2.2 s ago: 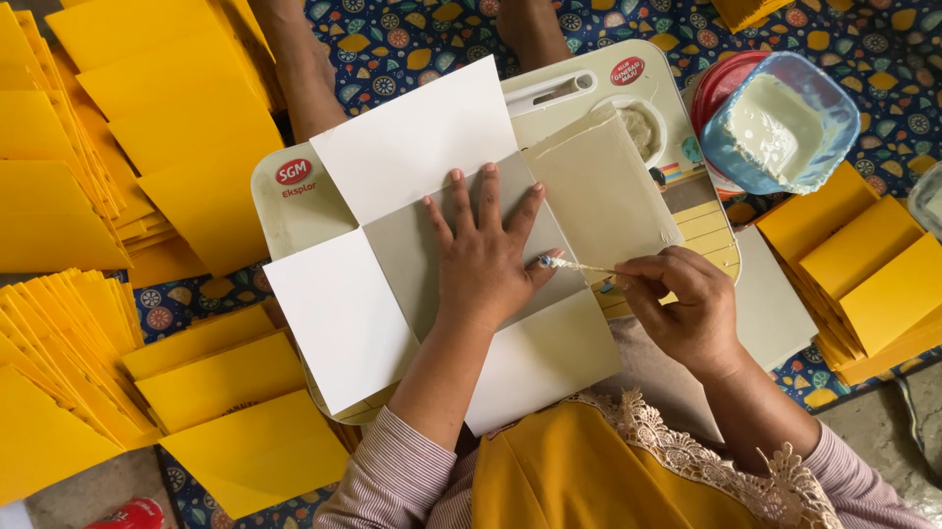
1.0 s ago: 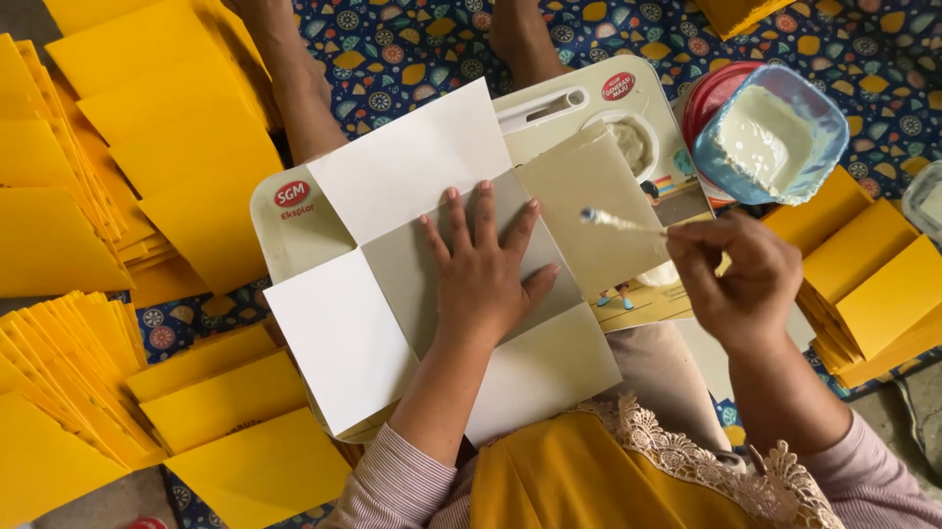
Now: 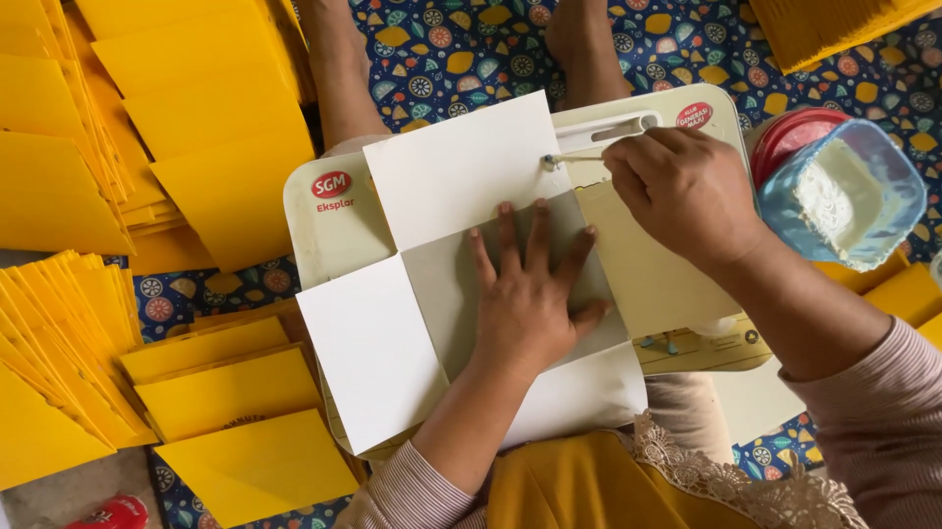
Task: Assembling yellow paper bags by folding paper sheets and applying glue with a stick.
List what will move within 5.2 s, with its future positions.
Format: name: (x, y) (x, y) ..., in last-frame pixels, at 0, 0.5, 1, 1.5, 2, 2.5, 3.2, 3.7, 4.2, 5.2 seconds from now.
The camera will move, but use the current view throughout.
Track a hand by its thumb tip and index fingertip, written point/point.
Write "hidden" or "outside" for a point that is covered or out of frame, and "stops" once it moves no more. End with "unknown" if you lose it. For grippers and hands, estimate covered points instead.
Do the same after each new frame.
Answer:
thin glue stick applicator: (581, 159) (566, 83) (898, 230) outside (896, 241) (811, 215) (578, 160) (561, 111) (549, 105) (389, 165)
yellow and white paper bag with cardboard base: (514, 294) (514, 289) (520, 299) (518, 303) (511, 299) (515, 290) (523, 295) (527, 294) (532, 293) (537, 285)
left hand: (605, 303)/(592, 229) (605, 297)/(586, 224) (608, 305)/(583, 228) (588, 294)/(578, 228) (576, 292)/(560, 221) (582, 286)/(562, 219) (586, 288)/(565, 226) (592, 288)/(568, 223) (599, 292)/(572, 224) (594, 286)/(572, 208)
right hand: (617, 149)/(623, 156) (610, 78)/(603, 85) outside/(938, 238) outside outside (867, 243)/(872, 223) (615, 152)/(620, 156) (601, 85)/(607, 100) (588, 88)/(588, 90) (417, 149)/(416, 154)

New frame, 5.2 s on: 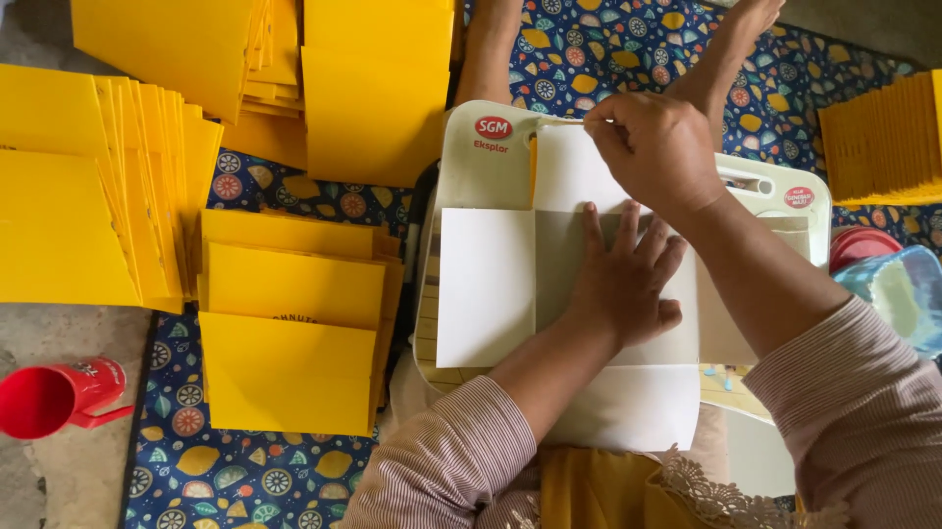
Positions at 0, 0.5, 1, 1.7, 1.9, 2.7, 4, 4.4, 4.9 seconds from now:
thin glue stick applicator: (568, 121) (612, 100) (679, 126) (719, 205) (715, 165) (719, 214) (739, 117) (696, 132) (595, 132)
right hand: (604, 117)/(598, 122) (643, 99)/(636, 95) (725, 131)/(720, 128) (768, 216)/(762, 215) (765, 176)/(757, 177) (766, 226)/(759, 227) (783, 125)/(777, 126) (741, 139)/(739, 140) (632, 131)/(627, 130)

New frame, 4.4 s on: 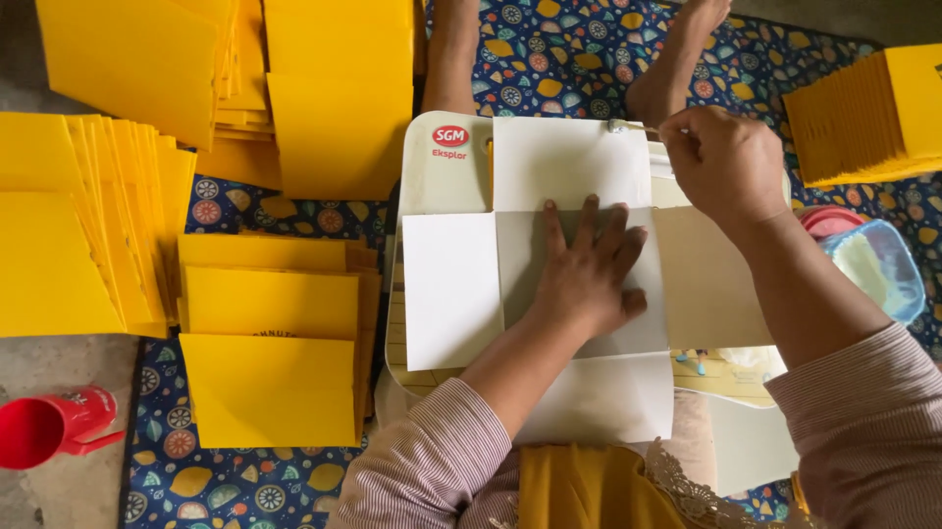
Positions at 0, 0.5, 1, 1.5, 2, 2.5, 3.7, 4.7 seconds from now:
thin glue stick applicator: (640, 128) (542, 134) (526, 154) (526, 206) (526, 211) (532, 128) (522, 227) (449, 225)
left hand: (640, 294)/(636, 229) (638, 294)/(635, 225) (630, 293)/(633, 235) (632, 290)/(621, 231) (637, 288)/(618, 225) (634, 296)/(635, 236) (637, 280)/(616, 226) (622, 275)/(607, 235)
right hand: (681, 132)/(680, 133) (575, 130)/(571, 129) (567, 162)/(559, 157) (566, 210)/(562, 211) (563, 209)/(562, 209) (566, 129)/(563, 129) (567, 234)/(562, 234) (486, 229)/(483, 225)

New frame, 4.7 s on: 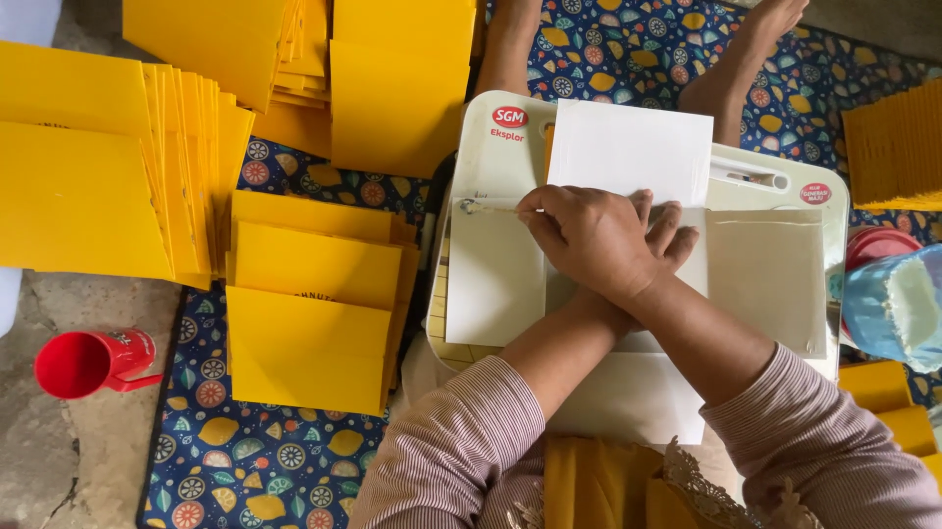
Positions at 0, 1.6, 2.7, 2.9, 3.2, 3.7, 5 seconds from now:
thin glue stick applicator: (497, 207) (689, 233) (921, 360) (899, 355) (871, 337) (549, 331) (479, 287)
yellow and white paper bag with cardboard base: (626, 279) (580, 282) (602, 282) (602, 277) (590, 275) (589, 262) (613, 258)
left hand: (662, 274)/(649, 234) (632, 281)/(630, 249) (647, 289)/(647, 240) (644, 285)/(648, 237) (634, 282)/(623, 244) (628, 283)/(625, 236) (655, 278)/(642, 230)
right hand: (535, 214)/(531, 210) (735, 264)/(727, 251) outside (939, 378)/outside (879, 350)/(872, 340) (597, 323)/(589, 324) (515, 269)/(513, 278)

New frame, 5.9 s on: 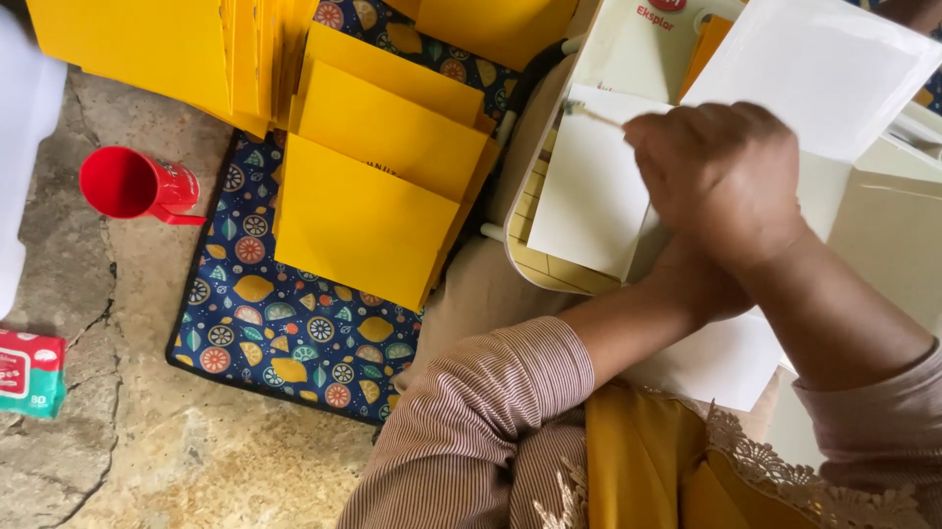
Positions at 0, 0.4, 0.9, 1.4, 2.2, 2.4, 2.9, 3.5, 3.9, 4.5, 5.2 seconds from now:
thin glue stick applicator: (601, 119) (564, 243) (596, 144) (647, 101) outside outside outside (917, 399) stops
yellow and white paper bag with cardboard base: (736, 217) (735, 217) (737, 217) (728, 206) (706, 241) (713, 247) (716, 251) (714, 251) (728, 256) (728, 255) (715, 251)
left hand: (769, 243)/(768, 217) (776, 268)/(794, 191) (771, 229)/(768, 207) (759, 258)/(751, 214) (750, 285)/(757, 217) (747, 290)/(762, 224) (743, 293)/(759, 232) (745, 289)/(762, 227) (742, 290)/(768, 229) (735, 228)/(755, 157) (552, 176)/(573, 116)
right hand: (657, 120)/(649, 139) (618, 241)/(616, 248) (653, 126)/(645, 148) (717, 97)/(704, 107) outside outside (918, 444)/outside (902, 440)/(930, 448) (871, 331)/(871, 312) (761, 234)/(800, 189) (706, 264)/(756, 182)

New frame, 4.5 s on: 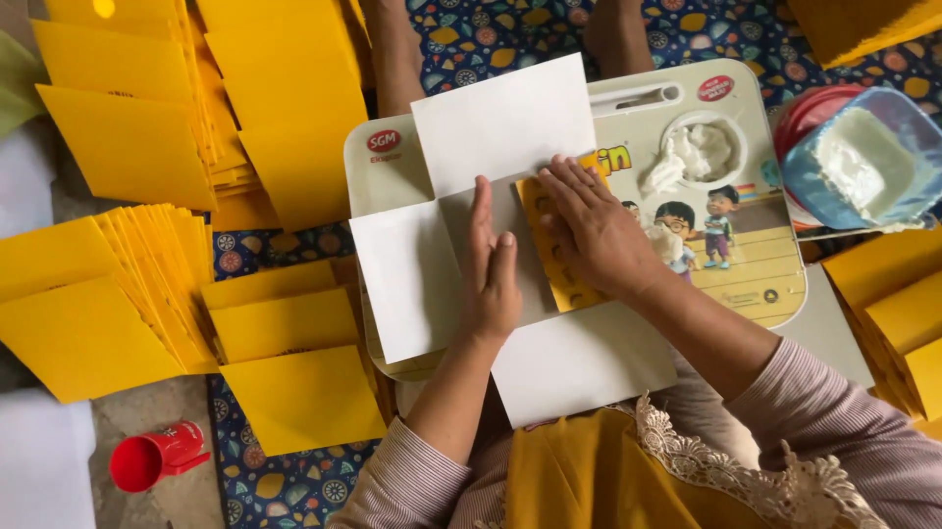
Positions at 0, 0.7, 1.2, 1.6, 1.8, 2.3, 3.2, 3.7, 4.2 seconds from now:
left hand: (504, 232)/(481, 182) (336, 293)/(314, 256) (411, 278)/(396, 223) (513, 266)/(493, 195) (523, 262)/(496, 195) (537, 263)/(511, 189) (498, 230)/(489, 161) (520, 305)/(507, 244) (492, 286)/(491, 233)
right hand: (544, 216)/(544, 171) (519, 262)/(530, 179) (528, 280)/(532, 183) (544, 290)/(544, 164) (549, 296)/(546, 163) (537, 297)/(534, 167) (591, 234)/(579, 147) (625, 230)/(598, 145) (554, 301)/(530, 202)

